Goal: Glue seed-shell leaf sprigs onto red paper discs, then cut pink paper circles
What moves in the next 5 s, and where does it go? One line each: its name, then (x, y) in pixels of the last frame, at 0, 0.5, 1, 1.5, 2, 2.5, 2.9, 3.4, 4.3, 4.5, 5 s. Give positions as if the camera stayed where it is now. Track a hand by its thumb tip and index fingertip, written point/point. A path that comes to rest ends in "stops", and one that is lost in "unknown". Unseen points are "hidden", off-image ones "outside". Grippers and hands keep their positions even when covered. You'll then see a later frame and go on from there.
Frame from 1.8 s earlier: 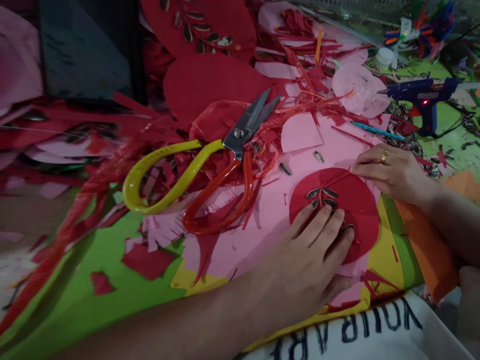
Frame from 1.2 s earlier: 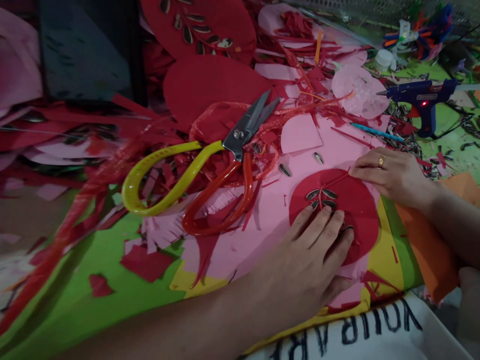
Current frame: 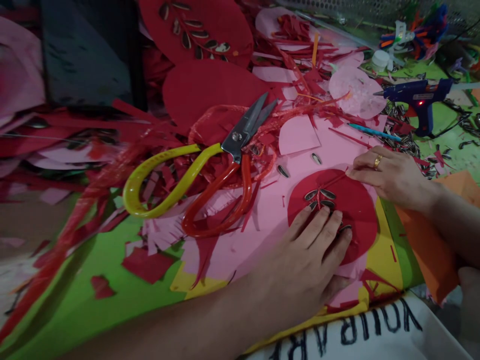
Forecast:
thin red paper strip: (343, 176) (343, 176) (356, 171) (356, 171) (356, 171) (356, 171) (356, 171) (323, 156) (325, 165) stops
left hand: (348, 274)/(348, 232) (348, 275)/(348, 231) (342, 276)/(352, 238) (338, 281)/(318, 281) (272, 154)/(259, 161) (283, 186)/(275, 188) (283, 180)/(288, 180) (307, 165)/(309, 188) (316, 176)/(315, 179) (312, 173)/(312, 179) (309, 176)/(308, 180)
right hand: (362, 171)/(347, 175) (364, 172)/(345, 177) (379, 154)/(358, 156) (372, 145)/(364, 143) (372, 136)/(364, 133) unknown

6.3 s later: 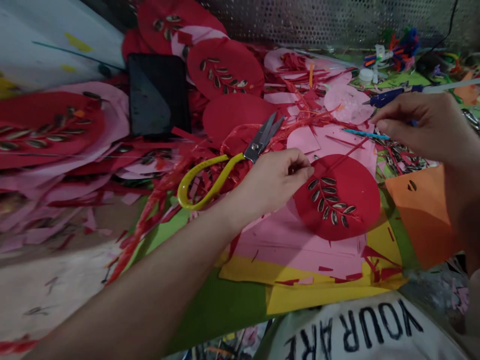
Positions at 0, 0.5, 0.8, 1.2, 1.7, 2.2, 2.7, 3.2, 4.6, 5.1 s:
blue hot glue gun: (391, 98) (396, 100) (397, 100) (421, 87) (371, 134) (350, 152) (343, 149) (342, 150) (323, 145) (326, 142)
thin red paper strip: (347, 155) (338, 163) (337, 166) (337, 165) (328, 175) (326, 178) (327, 178) (324, 179) (338, 165) (338, 164)
left hand: (309, 170)/(309, 177) (307, 175)/(307, 181) (309, 173)/(306, 181) (306, 172)/(301, 178) (300, 192)/(300, 203) (303, 200)/(309, 205) (296, 203)/(307, 207) stops
right hand: (376, 126)/(367, 127) (407, 119)/(417, 110) (395, 120)/(397, 110) (403, 109)/(408, 101) (371, 162)/(374, 151) (358, 176)/(358, 168) (360, 177)/(355, 169) (358, 178)/(349, 167) (365, 181)/(366, 177) (365, 178)/(355, 167)

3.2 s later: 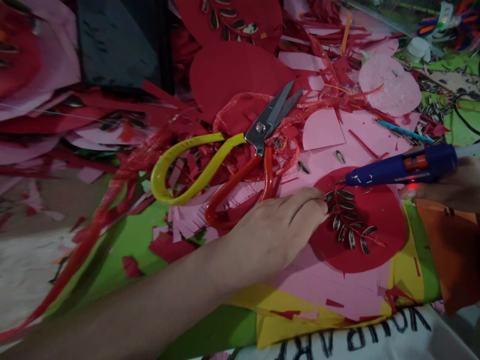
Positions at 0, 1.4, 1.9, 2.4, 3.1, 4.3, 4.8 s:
blue hot glue gun: (403, 167) (407, 172) (412, 167) (408, 166) (403, 165) (462, 91) (459, 91)
thin red paper strip: (343, 182) (364, 168) (365, 167) (366, 167) (340, 179) (369, 171) (367, 171)
left hand: (311, 214)/(323, 215) (312, 214)/(322, 215) (311, 213)/(321, 215) (312, 213)/(322, 216) (315, 213)/(322, 214) (324, 181)/(317, 193) (331, 182)/(327, 191)
right hand: (396, 196)/(381, 176) (416, 210)/(401, 193) (408, 201)/(388, 177) (403, 198)/(386, 172) (390, 194)/(380, 178) (435, 110)/(441, 104) (433, 125)/(458, 105)

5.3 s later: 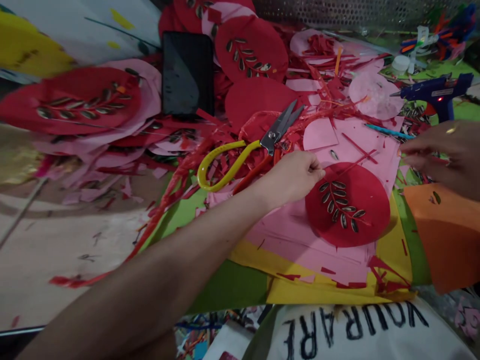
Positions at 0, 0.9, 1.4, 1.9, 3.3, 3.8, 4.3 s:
red paper disc with seed-shell sprig: (347, 204) (347, 204) (347, 204) (347, 204) (341, 208) (340, 182) (342, 193)
thin red paper strip: (353, 165) (343, 168) (342, 169) (342, 170) (345, 171) (350, 133) (362, 144)
left hand: (322, 173)/(316, 182) (319, 172)/(320, 179) (319, 170)/(319, 179) (312, 186)/(327, 181) (313, 172)/(309, 173) (336, 152)/(325, 154) (342, 159)/(334, 155)

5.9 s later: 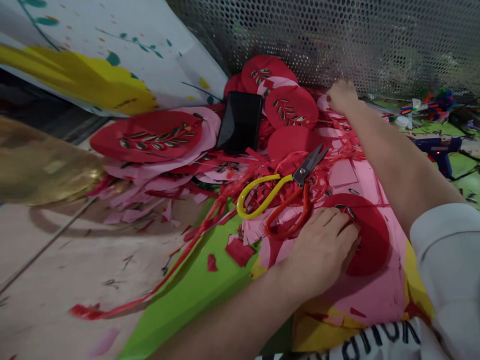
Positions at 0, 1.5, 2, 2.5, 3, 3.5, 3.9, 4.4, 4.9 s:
red paper disc with seed-shell sprig: (355, 234) (350, 225) stops
blue hot glue gun: (439, 148) (439, 148) (425, 143) (436, 159) (458, 191) (422, 241) (416, 239) (422, 239) (425, 242)
left hand: (358, 236)/(357, 235) (340, 212)/(334, 208) (328, 216)/(326, 215) (331, 220)/(330, 223) (383, 320)/(378, 309) (384, 320)/(378, 311) (381, 318)/(376, 307) stops
right hand: (331, 103)/(332, 105) (412, 183)/(414, 179) (425, 155)/(429, 152) unknown

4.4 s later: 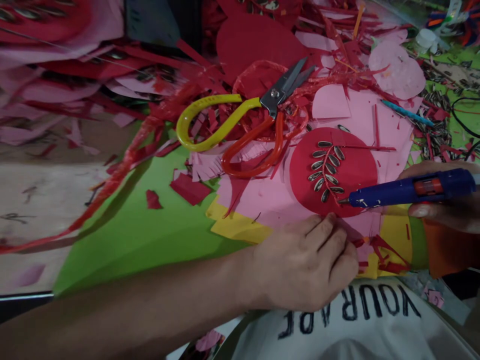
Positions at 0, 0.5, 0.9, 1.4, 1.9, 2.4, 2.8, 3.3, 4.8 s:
blue hot glue gun: (414, 189) (419, 191) (409, 194) (406, 195) (408, 193) (419, 192) (412, 195) (407, 194) (410, 189)
right hand: (404, 212)/(401, 194) (408, 210)/(405, 195) (405, 214)/(401, 199) (403, 214)/(395, 198) (408, 213)/(399, 194) (414, 212)/(404, 196) (410, 212)/(405, 199) (403, 215)/(397, 199) (401, 211)/(396, 191)

